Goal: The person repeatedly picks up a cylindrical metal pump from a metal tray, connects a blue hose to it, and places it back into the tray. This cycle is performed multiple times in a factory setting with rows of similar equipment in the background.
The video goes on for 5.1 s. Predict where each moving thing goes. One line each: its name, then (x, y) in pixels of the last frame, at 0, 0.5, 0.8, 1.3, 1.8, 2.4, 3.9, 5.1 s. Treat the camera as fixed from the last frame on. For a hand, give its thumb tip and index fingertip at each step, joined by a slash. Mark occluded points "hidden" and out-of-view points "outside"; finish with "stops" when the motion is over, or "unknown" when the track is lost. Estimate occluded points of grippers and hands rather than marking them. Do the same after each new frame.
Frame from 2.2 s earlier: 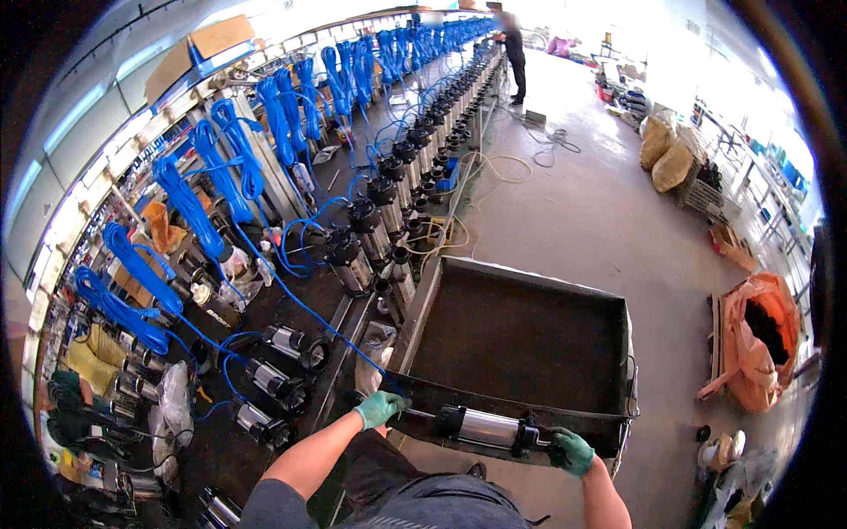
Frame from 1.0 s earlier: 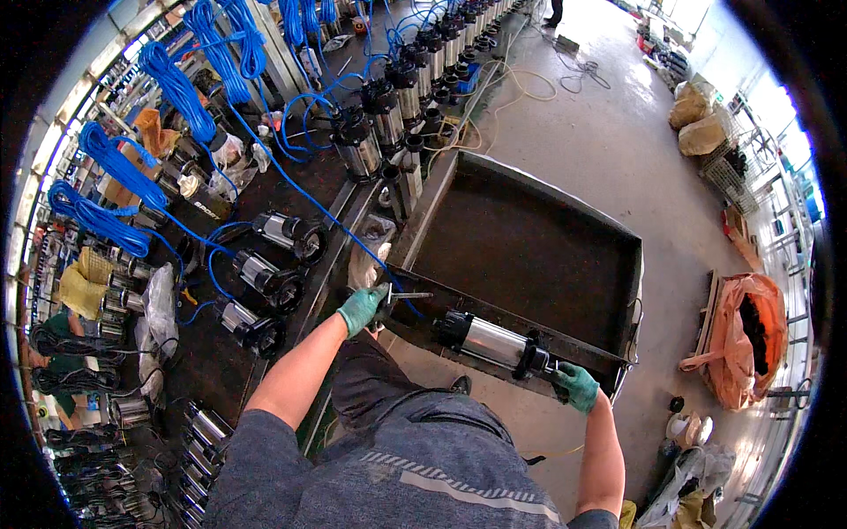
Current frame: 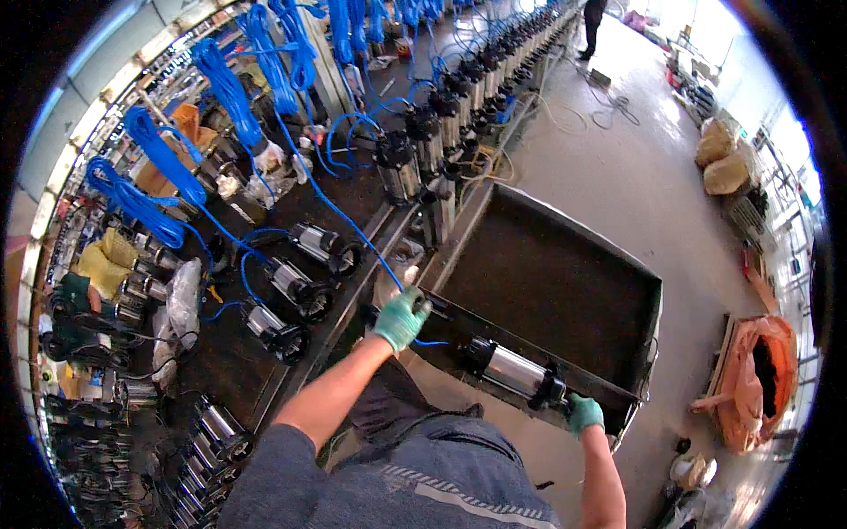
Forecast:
cylindrical steel pump with blue cable: (513, 373) (511, 370) (513, 370) (512, 370) (589, 399) (623, 408) (513, 366) (562, 387)
left hand: (429, 302)/(422, 296) (466, 352)/(469, 343) (458, 356)/(458, 350) (449, 341)/(451, 341) (456, 338)/(483, 340) (535, 370)/(546, 369) (421, 291)/(428, 299) (527, 343)/(512, 331)
right hand: (566, 406)/(569, 406) (577, 396)/(565, 396) (563, 403)/(559, 386) (560, 396)/(558, 388) (621, 424)/(623, 420) (614, 434)/(618, 431) (540, 378)/(553, 373) (578, 407)/(581, 396)

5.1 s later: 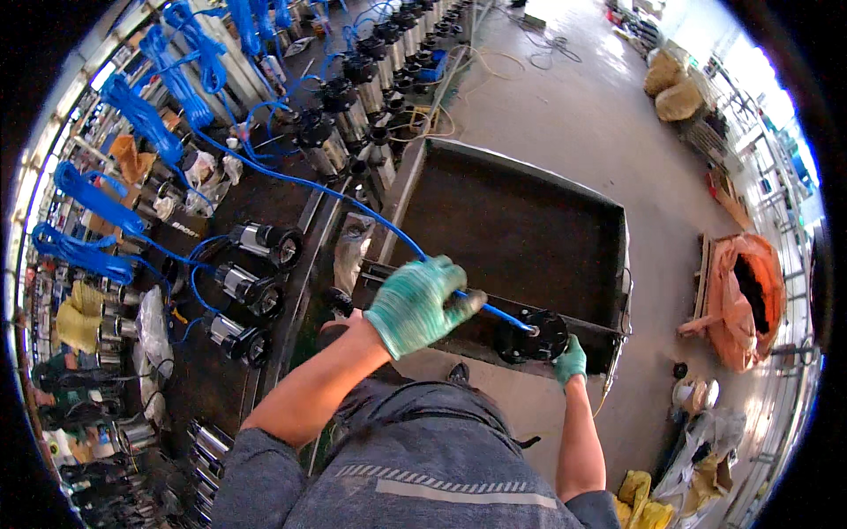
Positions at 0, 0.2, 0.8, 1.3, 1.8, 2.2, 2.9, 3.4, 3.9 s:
cylindrical steel pump with blue cable: (536, 337) (508, 326) (481, 277) (298, 182) (289, 194) stops
large metal tray cart: (506, 251) (506, 251) (506, 251) (506, 251) (506, 251) (506, 251) (511, 259) (506, 264) (513, 231)
left hand: (481, 299)/(462, 288) (410, 268)/(390, 257) (410, 369)/(414, 358) (298, 321)/(298, 318) (309, 319)/(305, 318) (330, 332)/(318, 325) (427, 248)/(414, 253) (424, 245)/(408, 256) (437, 201)/(422, 211)
right hand: (561, 354)/(562, 342) (555, 353)/(549, 330) (544, 311)/(531, 298) (342, 182)/(341, 186) (292, 187)/(316, 186) (409, 203)/(410, 205) (575, 301)/(575, 309) (574, 295)/(572, 306) (581, 251)/(580, 266)

